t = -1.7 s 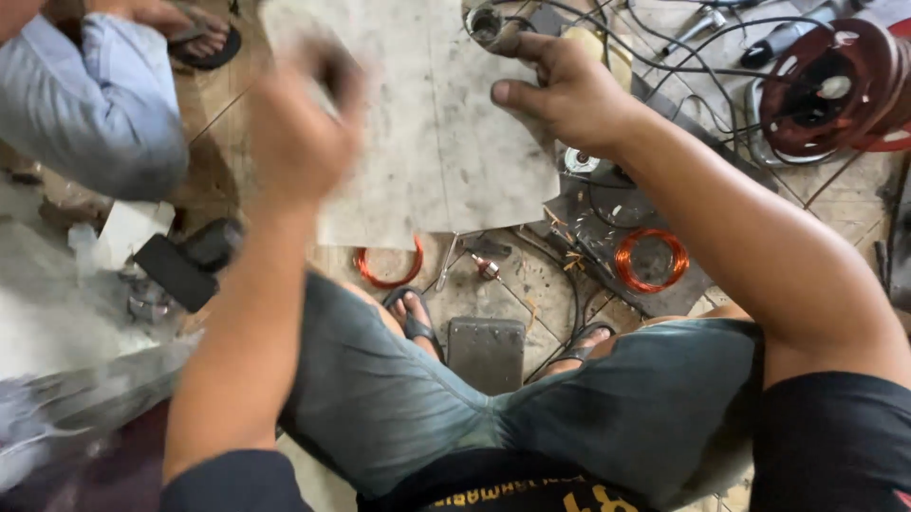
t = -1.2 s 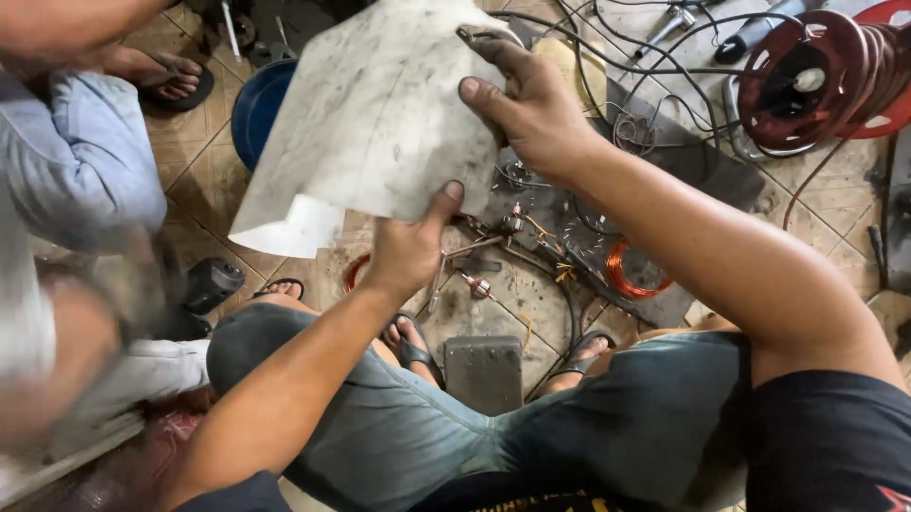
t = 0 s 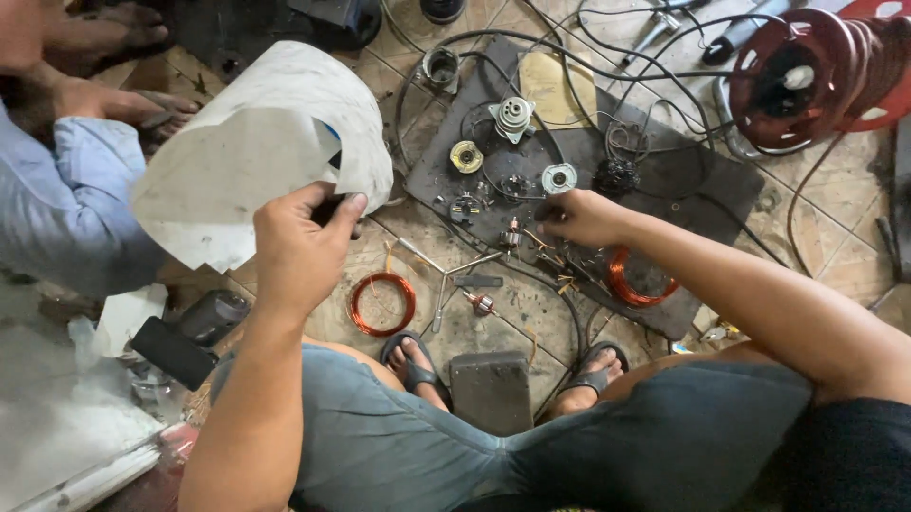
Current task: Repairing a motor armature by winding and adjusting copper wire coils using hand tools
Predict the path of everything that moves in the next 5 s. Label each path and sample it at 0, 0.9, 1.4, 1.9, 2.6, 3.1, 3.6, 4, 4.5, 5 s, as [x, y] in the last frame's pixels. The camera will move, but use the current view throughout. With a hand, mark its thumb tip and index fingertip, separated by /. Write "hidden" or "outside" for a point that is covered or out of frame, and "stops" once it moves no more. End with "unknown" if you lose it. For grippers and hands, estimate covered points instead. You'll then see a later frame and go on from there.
white insulation paper sheet: [270, 142] [256, 127] [236, 136] [232, 129] [229, 127] [260, 127] [294, 108] [306, 112] [282, 103] [232, 105]
black-handled scissors: hidden hidden hidden [477, 7] [449, 90] [354, 186] [354, 161] [385, 154] [373, 200] [369, 194]
left hand: [357, 195]/[356, 210] [325, 173]/[321, 188] [324, 171]/[305, 183] [310, 171]/[299, 177] [315, 164]/[311, 165] [343, 177]/[342, 181] [313, 159]/[316, 157] [328, 181]/[317, 160] [250, 160]/[247, 158] [294, 149]/[287, 141]
right hand: [541, 233]/[541, 223] [546, 225]/[547, 216] [512, 74]/[510, 39] [472, 7]/outside [442, 104]/[448, 87] [380, 197]/[354, 180] [378, 210]/[385, 150] [401, 215]/[398, 149] [405, 246]/[374, 210] [397, 226]/[373, 204]

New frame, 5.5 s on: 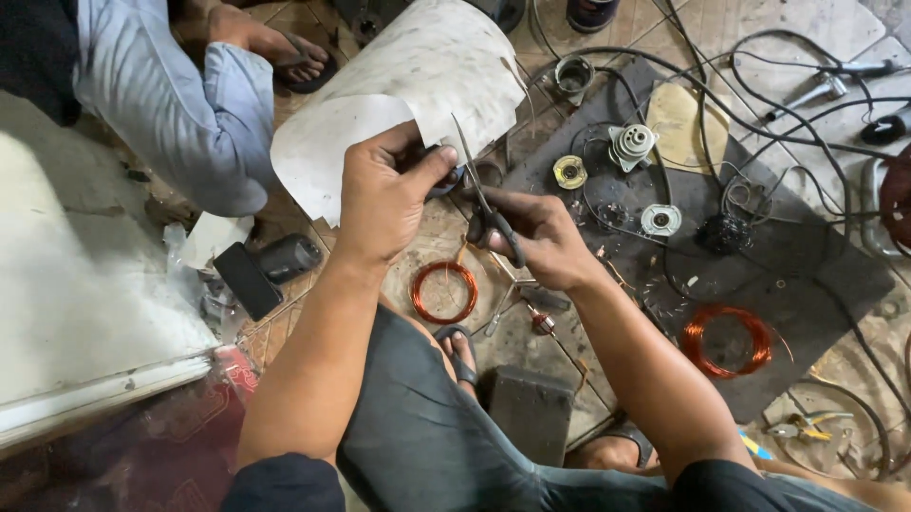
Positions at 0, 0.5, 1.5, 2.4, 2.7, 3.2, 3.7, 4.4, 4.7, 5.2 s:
white insulation paper sheet: [401, 92] [407, 89] [413, 88] [391, 98] [413, 108] [415, 121] [428, 131] [427, 144] [437, 138] [472, 224]
black-handled scissors: [481, 199] [473, 197] [475, 200] [490, 201] [519, 211] [520, 223] [525, 232] [519, 235] [511, 233] [616, 131]
left hand: [456, 154]/[448, 145] [454, 166]/[449, 124] [455, 181]/[446, 126] [434, 173]/[403, 107] [437, 191]/[441, 122] [451, 223]/[470, 159] [464, 237]/[492, 175] [475, 240]/[501, 177] [480, 252]/[506, 197] [455, 209]/[464, 198]
right hand: [488, 239]/[474, 194] [484, 243]/[471, 200] [483, 244]/[472, 201] [506, 250]/[490, 212] [568, 253]/[527, 225] [570, 268]/[527, 230] [572, 272]/[538, 243] [569, 273]/[534, 244] [556, 276]/[525, 245] [629, 196]/[606, 136]

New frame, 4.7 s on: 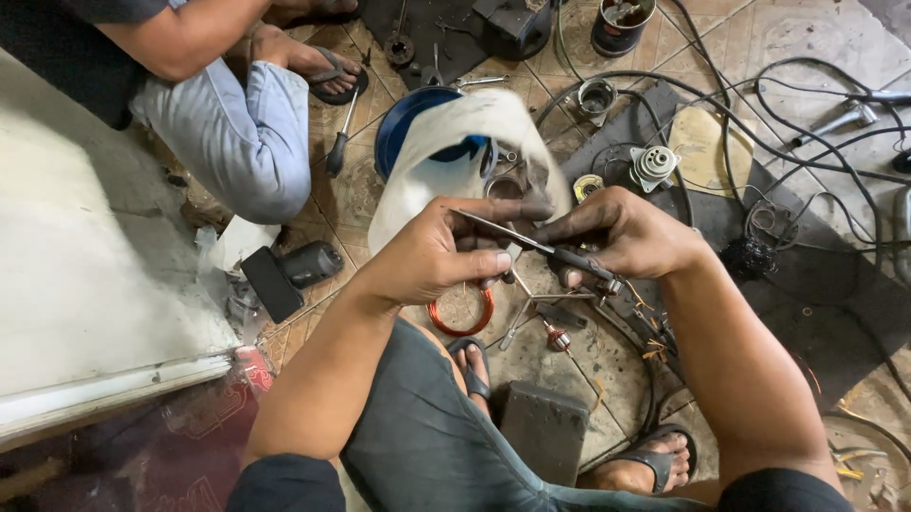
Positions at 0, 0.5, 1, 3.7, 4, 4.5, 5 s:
white insulation paper sheet: [463, 149] [492, 233] [567, 266] hidden hidden hidden hidden
black-handled scissors: [530, 242] [634, 148] [617, 155] [601, 249] [669, 257] [639, 275] [639, 288]
small strip of insulation paper: [512, 256] hidden hidden hidden [483, 208] [534, 240] [587, 273]
left hand: [499, 258]/[526, 207] [476, 218]/[485, 208] [477, 222]/[490, 197] [265, 245]/[271, 241] [467, 208]/[466, 195] [590, 284]/[607, 268] [588, 283]/[590, 270]
right hand: [572, 285]/[542, 254] [646, 211]/[625, 153] [601, 183]/[613, 140] [631, 296]/[617, 237] [697, 314]/[676, 266] [660, 306]/[667, 313] [633, 325]/[628, 320]

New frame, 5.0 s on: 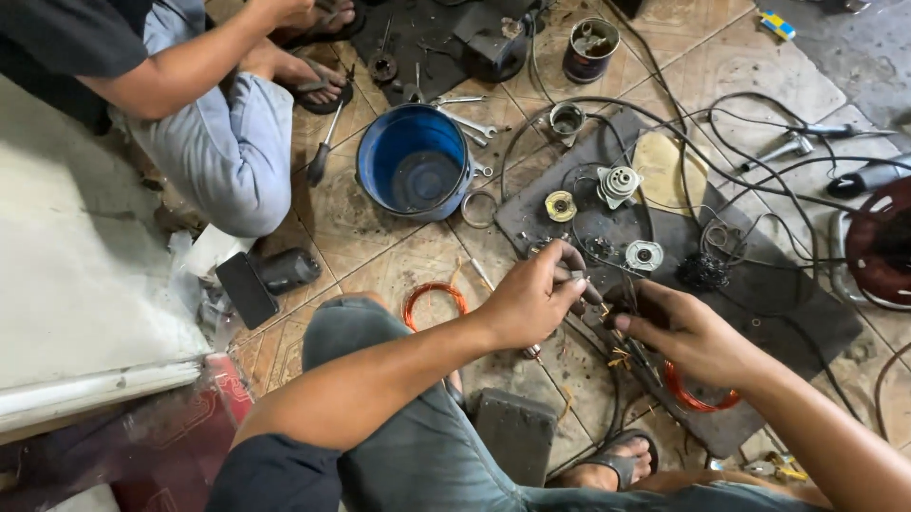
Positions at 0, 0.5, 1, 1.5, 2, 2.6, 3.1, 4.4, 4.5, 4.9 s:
black-handled scissors: [626, 292] [612, 293] [594, 291] [613, 297] [613, 296] [618, 297] [615, 297] stops
small strip of insulation paper: [578, 276] [583, 271] [558, 273] [565, 276] [569, 275] [569, 274] [570, 276] [564, 277] [566, 276] [577, 270]
left hand: [579, 285]/[581, 273] [583, 287]/[595, 273] [572, 294]/[572, 270] [558, 286]/[563, 267] [563, 284]/[565, 273] [562, 283]/[565, 276] [562, 283]/[567, 277] [558, 286]/[566, 272] [568, 284]/[568, 272] [580, 279]/[576, 270]
right hand: [621, 326]/[616, 322] [646, 340]/[613, 285] [625, 336]/[610, 290] [642, 348]/[622, 296] [643, 346]/[617, 301] [647, 346]/[621, 301] [647, 348]/[620, 303] [641, 345]/[615, 301] [636, 340]/[614, 302] [639, 337]/[615, 295]

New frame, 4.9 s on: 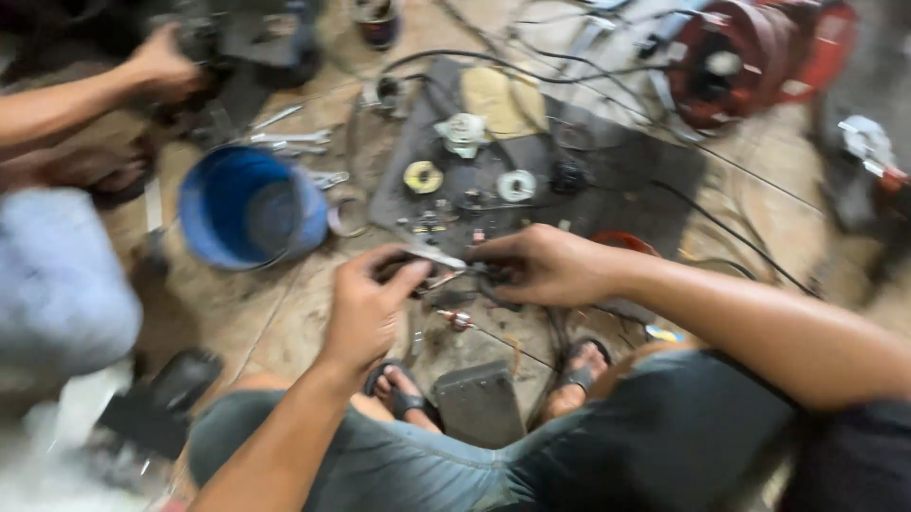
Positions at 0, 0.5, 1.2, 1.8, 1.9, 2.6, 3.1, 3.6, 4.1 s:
left hand: [430, 266]/[424, 258] [415, 275]/[419, 268] [413, 273]/[417, 265] [414, 260]/[421, 250] [413, 260]/[421, 252] [420, 262]/[425, 252] stops

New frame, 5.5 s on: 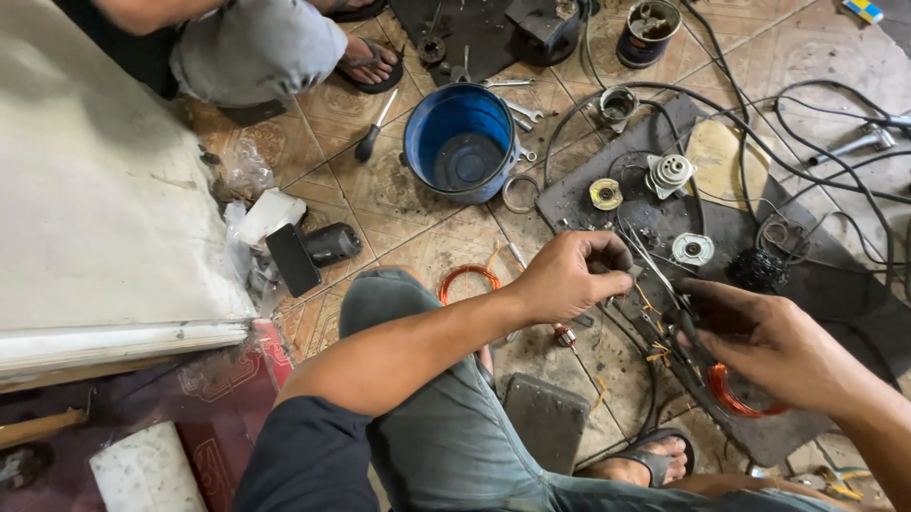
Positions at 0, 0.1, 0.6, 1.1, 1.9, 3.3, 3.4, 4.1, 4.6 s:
black-handled scissors: [666, 284] [665, 285] [665, 284] [665, 283] [665, 287] [654, 274] [654, 275] [656, 279] [646, 285]
small strip of insulation paper: [635, 272] [636, 273] [637, 269] [633, 264] [634, 271] [634, 246] [634, 249] [635, 250] [639, 255]
left hand: [625, 282]/[629, 279] [626, 283]/[630, 280] [626, 277]/[631, 274] [628, 274]/[637, 258] [622, 272]/[626, 270] [630, 254]/[625, 247] [630, 256]/[626, 252] [619, 260]/[623, 259] [623, 269]/[631, 268]
right hand: [707, 342]/[680, 293] [708, 345]/[679, 296] [709, 344]/[680, 298] [705, 343]/[676, 295] [702, 347]/[676, 301] [669, 320]/[649, 278] [668, 323]/[647, 281] [670, 330]/[650, 281] [673, 337]/[652, 292]

